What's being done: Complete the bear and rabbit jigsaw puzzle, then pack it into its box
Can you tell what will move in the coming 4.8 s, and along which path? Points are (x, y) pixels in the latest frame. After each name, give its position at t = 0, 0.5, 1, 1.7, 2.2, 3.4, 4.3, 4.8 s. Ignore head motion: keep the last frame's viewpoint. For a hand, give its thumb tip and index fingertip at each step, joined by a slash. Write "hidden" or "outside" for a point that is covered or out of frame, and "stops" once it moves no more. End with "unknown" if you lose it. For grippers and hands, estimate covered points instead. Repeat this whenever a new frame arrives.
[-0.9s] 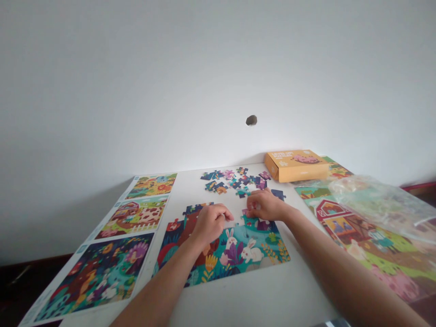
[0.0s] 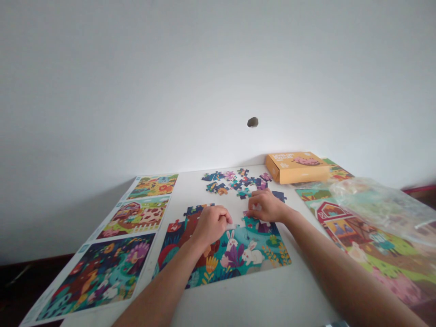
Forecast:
teal and navy puzzle piece: (244, 193) (244, 193) (243, 197) (239, 192) (232, 197) (231, 206) (233, 206) (233, 199)
left hand: (222, 218)/(232, 225) (222, 218)/(232, 225) (223, 218)/(232, 226) (224, 218)/(233, 225) (218, 211)/(227, 207) (224, 210)/(226, 200) (224, 209)/(229, 198) (225, 204)/(228, 200)
right hand: (247, 215)/(253, 212) (250, 202)/(251, 204) (249, 201)/(244, 196) (239, 203)/(237, 195) (237, 208)/(233, 200) (237, 208)/(232, 197) (235, 216)/(230, 197) (239, 198)/(238, 191)

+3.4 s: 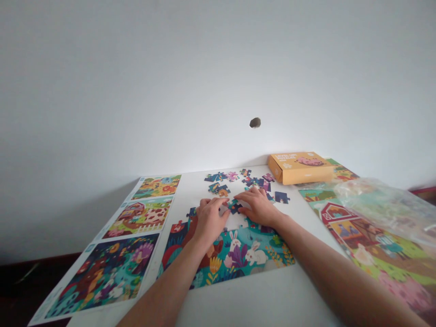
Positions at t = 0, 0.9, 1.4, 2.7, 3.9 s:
teal and navy puzzle piece: (234, 206) (236, 207) (236, 200) stops
right hand: (240, 209)/(235, 198) (238, 217)/(232, 198) (242, 198)/(240, 192) (246, 197)/(240, 190) (245, 197)/(241, 193)

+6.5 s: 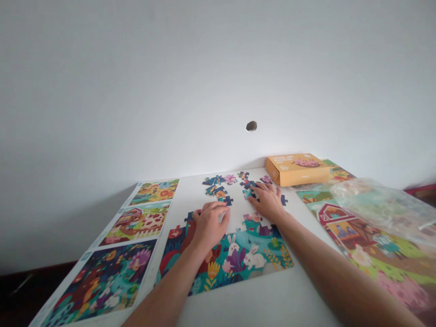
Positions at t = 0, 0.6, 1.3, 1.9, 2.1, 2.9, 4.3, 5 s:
blue leaf-patterned puzzle piece: (217, 180) (217, 180) (217, 180) (217, 180) (217, 180) (217, 179) (231, 203) (231, 201)
left hand: (227, 213)/(231, 212) (224, 213)/(223, 200) (219, 199)/(218, 197) (211, 183)/(214, 179) (214, 184)/(218, 177) (219, 183)/(216, 172) (223, 204)/(222, 199) (224, 207)/(224, 197)
right hand: (251, 196)/(251, 189) (233, 227)/(225, 207) (237, 210)/(234, 201) (246, 198)/(243, 194) (247, 197)/(243, 194) (247, 197)/(243, 194) (239, 204)/(238, 211) (241, 200)/(242, 207)

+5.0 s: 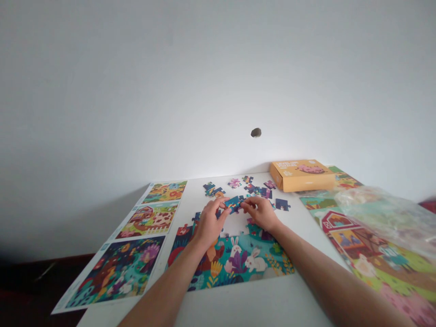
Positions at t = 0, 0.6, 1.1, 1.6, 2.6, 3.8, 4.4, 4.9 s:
purple flower puzzle piece: (266, 193) (261, 193) (258, 193) (261, 193) hidden (219, 197) stops
light turquoise puzzle piece: hidden hidden hidden hidden (255, 202) (232, 215) (233, 218) (239, 217)
left hand: (227, 209)/(228, 199) (224, 208)/(223, 201) (227, 214)/(229, 210) (228, 214)/(230, 210) unknown
right hand: (244, 203)/(244, 210) (255, 199)/(256, 190) (260, 198)/(259, 187) (261, 196)/(260, 185) (251, 203)/(256, 200) (240, 213)/(235, 209) (238, 217)/(236, 214) (240, 206)/(241, 206)

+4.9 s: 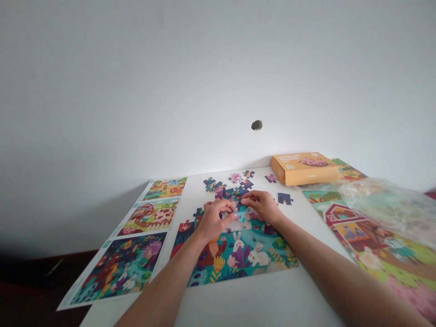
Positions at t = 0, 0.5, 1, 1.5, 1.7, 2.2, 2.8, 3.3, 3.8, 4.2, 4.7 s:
light turquoise puzzle piece: (241, 212) (241, 214) (244, 221) (244, 221) (244, 222) (246, 220) (245, 223) (246, 219) stops
left hand: (236, 214)/(236, 211) (235, 211)/(235, 212) (238, 217)/(239, 213) (238, 216)/(238, 213) (239, 218)/(238, 216) (240, 224)/(239, 217) (236, 213)/(238, 214) (230, 206)/(232, 211) (226, 207)/(231, 203) (213, 206)/(226, 202) (215, 205)/(225, 202)
right hand: (242, 201)/(243, 201) (243, 204)/(241, 204) (242, 208)/(240, 208) (243, 210)/(240, 208) (243, 213)/(241, 211) (247, 211)/(246, 205) (241, 219)/(247, 213) (252, 199)/(254, 200) (246, 205)/(241, 195) (251, 199)/(251, 194) (252, 199)/(253, 189)

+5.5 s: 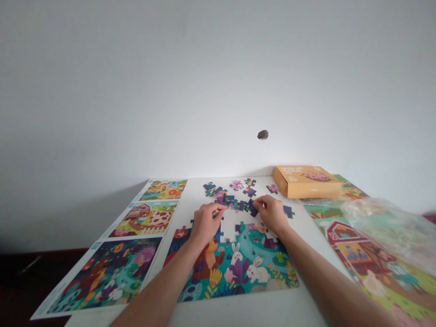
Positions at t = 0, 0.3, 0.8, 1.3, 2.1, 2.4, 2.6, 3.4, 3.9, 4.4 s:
dark navy puzzle piece: (253, 208) (240, 212) (235, 218) (231, 220) (228, 232) (227, 232) (229, 229) hidden hidden hidden
left hand: (221, 211)/(227, 210) (232, 216)/(234, 206) (230, 212)/(235, 205) (224, 210)/(231, 209) (221, 213)/(228, 212) (220, 212)/(227, 211) (221, 211)/(227, 211) (224, 220)/(235, 210) stops
right hand: (256, 202)/(255, 205) (247, 209)/(247, 214) (243, 214)/(240, 206) (242, 218)/(243, 220) (236, 230)/(238, 231) (236, 231)/(239, 231) (238, 227)/(241, 228) (244, 219)/(238, 209) (246, 217)/(242, 213) (249, 214)/(243, 206)

